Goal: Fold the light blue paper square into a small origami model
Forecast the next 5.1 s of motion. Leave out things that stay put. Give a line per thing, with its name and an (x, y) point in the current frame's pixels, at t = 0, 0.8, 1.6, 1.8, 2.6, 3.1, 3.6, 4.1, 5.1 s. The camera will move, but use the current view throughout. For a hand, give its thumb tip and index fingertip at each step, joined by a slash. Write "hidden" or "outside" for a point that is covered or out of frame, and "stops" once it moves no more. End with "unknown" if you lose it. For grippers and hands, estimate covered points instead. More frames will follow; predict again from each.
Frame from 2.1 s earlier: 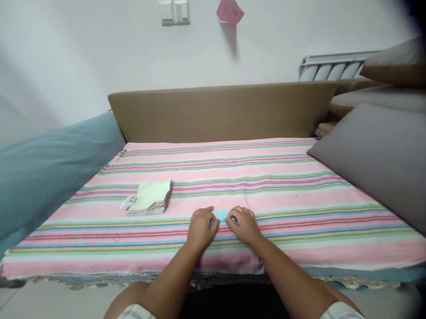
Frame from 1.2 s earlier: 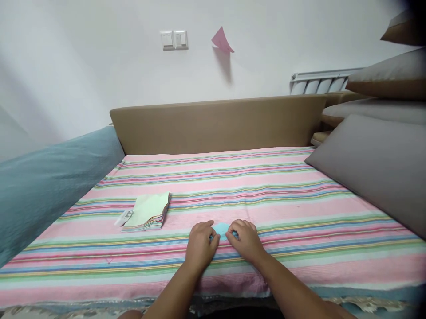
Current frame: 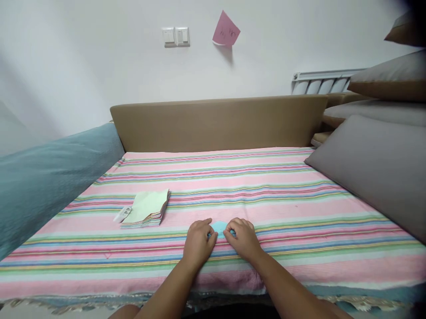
left hand: (214, 233)/(214, 239) (214, 233)/(215, 238) (214, 233)/(215, 238) (213, 233)/(214, 238) (212, 233)/(219, 235) (213, 234)/(222, 233) stops
right hand: (227, 230)/(228, 234) (226, 230)/(229, 234) (227, 230)/(228, 234) (227, 230)/(228, 234) (227, 230)/(228, 233) (234, 231)/(227, 231) (229, 232)/(228, 235) (229, 233)/(228, 235) (236, 234)/(230, 233)

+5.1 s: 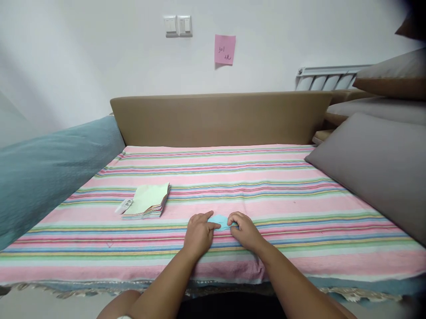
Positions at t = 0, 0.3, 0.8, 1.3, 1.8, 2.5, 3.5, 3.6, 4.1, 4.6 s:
left hand: (211, 227)/(220, 226) (211, 227)/(221, 225) (210, 228)/(221, 226) (210, 228)/(221, 227) (208, 235)/(220, 229) stops
right hand: (234, 228)/(228, 226) (225, 225)/(227, 226) (229, 225)/(226, 224) (230, 226)/(221, 227) stops

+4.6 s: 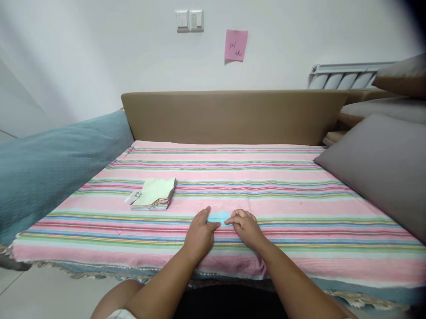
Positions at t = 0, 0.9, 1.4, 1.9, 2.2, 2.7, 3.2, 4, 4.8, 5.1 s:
left hand: (211, 227)/(221, 223) (211, 227)/(221, 224) (227, 241)/(228, 222) (226, 242)/(225, 223) (224, 241)/(222, 225) (223, 238)/(218, 226) (228, 244)/(228, 225) stops

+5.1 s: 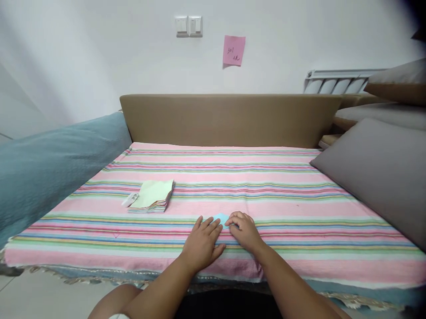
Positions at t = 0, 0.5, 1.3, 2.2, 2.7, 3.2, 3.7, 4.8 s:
left hand: (226, 246)/(226, 227) (226, 246)/(225, 227) (225, 245)/(224, 227) (220, 243)/(217, 228) (220, 243)/(216, 228) (220, 242)/(216, 228) (220, 242)/(224, 224) (219, 243)/(219, 226)

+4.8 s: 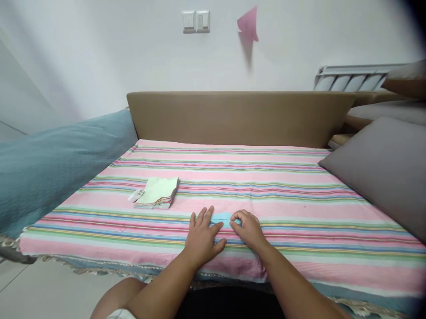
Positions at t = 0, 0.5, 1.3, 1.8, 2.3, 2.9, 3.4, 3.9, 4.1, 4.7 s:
left hand: (224, 241)/(224, 224) (224, 241)/(228, 224) (224, 240)/(222, 226) (224, 241)/(222, 225) (228, 242)/(229, 230) (232, 250)/(235, 231) (233, 246)/(229, 223) (219, 234)/(225, 232) (214, 231)/(224, 230) (223, 231)/(224, 228)
right hand: (233, 221)/(232, 222) (233, 222)/(232, 221) (235, 223)/(230, 223) (236, 222)/(228, 224) (237, 223)/(229, 224) (238, 223)/(231, 219) (236, 226)/(229, 224) (239, 227)/(231, 223) (235, 231)/(228, 226) (228, 232)/(227, 228)

